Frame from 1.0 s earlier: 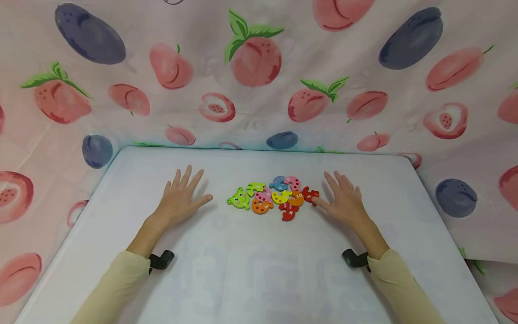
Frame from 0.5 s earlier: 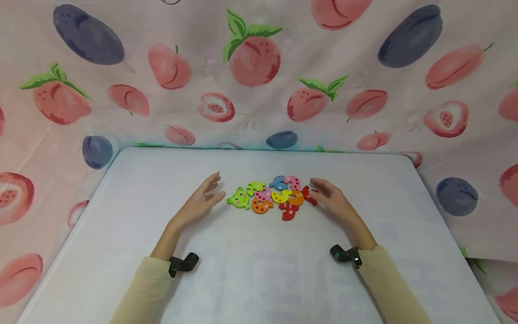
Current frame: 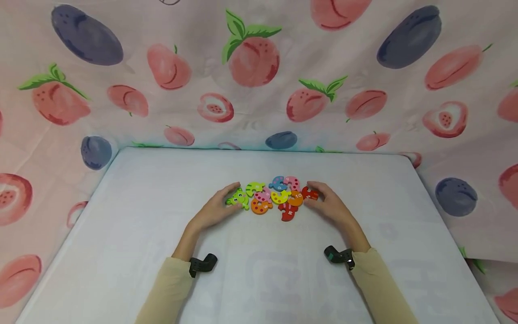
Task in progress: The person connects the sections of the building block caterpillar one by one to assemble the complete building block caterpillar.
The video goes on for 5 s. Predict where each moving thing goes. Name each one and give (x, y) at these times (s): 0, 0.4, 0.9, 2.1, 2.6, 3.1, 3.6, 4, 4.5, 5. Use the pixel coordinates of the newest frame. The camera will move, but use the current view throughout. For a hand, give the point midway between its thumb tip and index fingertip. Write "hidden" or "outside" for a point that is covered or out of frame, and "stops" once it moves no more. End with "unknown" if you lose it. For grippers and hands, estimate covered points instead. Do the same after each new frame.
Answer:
green caterpillar head block: (238, 199) (238, 201) (237, 204) (236, 204) (231, 200) (214, 190) (211, 189) stops
red caterpillar body block: (310, 193) (310, 194) (310, 190) (315, 190) (300, 189) (230, 197) (220, 196) stops
left hand: (243, 194) (243, 200) (243, 203) (242, 204) (236, 200) (218, 192) stops
right hand: (306, 191) (305, 193) (306, 188) (311, 192) (296, 186) (227, 196) (217, 193) stops

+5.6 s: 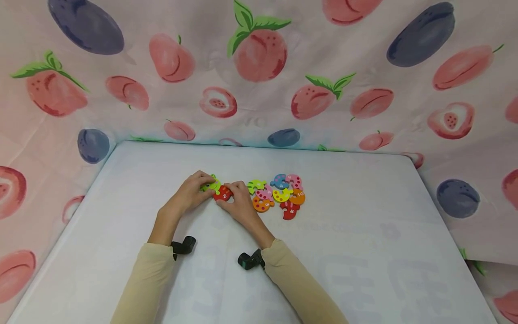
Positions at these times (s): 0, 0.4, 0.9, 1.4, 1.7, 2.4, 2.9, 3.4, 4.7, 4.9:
green caterpillar head block: (211, 184) (212, 184) (212, 185) (212, 185) (214, 186) (214, 186) (214, 185) (205, 174) stops
red caterpillar body block: (223, 193) (223, 193) (223, 193) (224, 194) (225, 192) (225, 192) (225, 192) (212, 184) stops
orange dotted caterpillar block: (262, 203) (262, 203) (262, 203) (262, 203) (262, 203) (257, 209) (251, 221) (248, 221) (228, 199) (223, 191)
right hand: (222, 192) (221, 192) (222, 192) (238, 203) (261, 208) (259, 216) (252, 225) (248, 225) (230, 196) (225, 189)

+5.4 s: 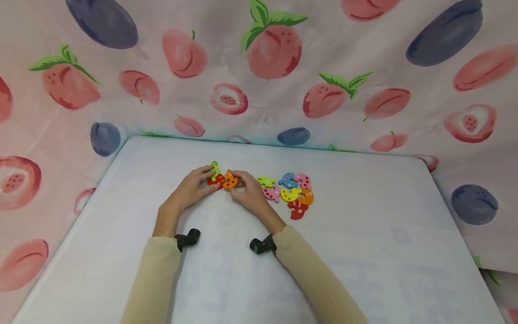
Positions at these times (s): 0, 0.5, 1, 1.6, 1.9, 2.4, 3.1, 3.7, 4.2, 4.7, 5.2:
pink dotted caterpillar block: (272, 193) (272, 193) (272, 193) (272, 193) (272, 193) (272, 193) (272, 193) (271, 196) (265, 201) stops
left hand: (219, 178) (219, 178) (219, 179) (220, 178) (221, 178) (222, 178) (224, 179) (228, 185) stops
right hand: (232, 181) (230, 181) (230, 183) (230, 183) (230, 183) (230, 183) (231, 187) (270, 196) (263, 209) (263, 204) (262, 203)

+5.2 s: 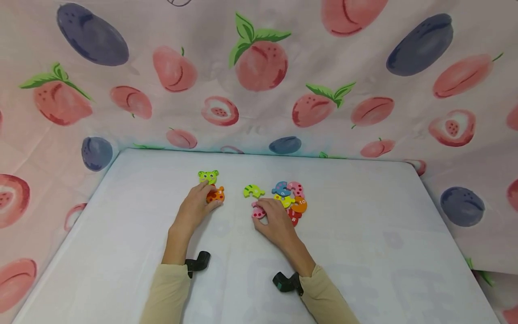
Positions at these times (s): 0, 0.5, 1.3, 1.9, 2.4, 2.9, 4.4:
pink dotted caterpillar block: (259, 212) (258, 212) (236, 203) (226, 188) stops
right hand: (256, 211) (254, 212) (234, 203) (223, 187) (223, 188) (225, 185) (279, 206)

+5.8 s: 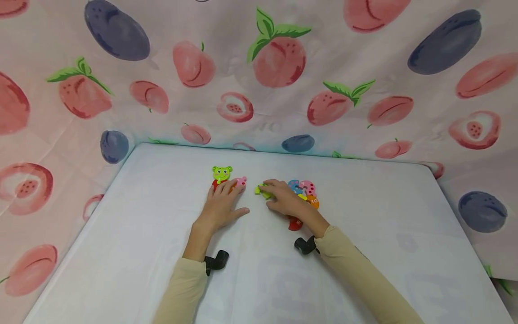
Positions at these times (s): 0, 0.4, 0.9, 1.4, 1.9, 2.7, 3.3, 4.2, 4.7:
green striped caterpillar block: (264, 190) (263, 191) (262, 185) (251, 177) (250, 176) (249, 175) stops
right hand: (264, 195) (263, 194) (260, 187) (251, 176) (250, 175) (249, 176) (248, 177) (247, 179) (247, 188)

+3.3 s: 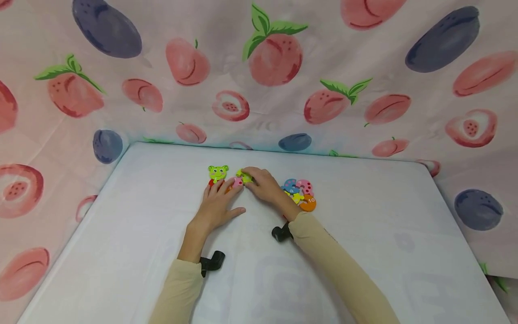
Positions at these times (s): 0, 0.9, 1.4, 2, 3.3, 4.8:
left hand: (245, 198) (245, 198) (245, 198) (241, 187) (241, 187) (245, 183)
right hand: (244, 177) (244, 179) (243, 187) (293, 188) (302, 193) (283, 184)

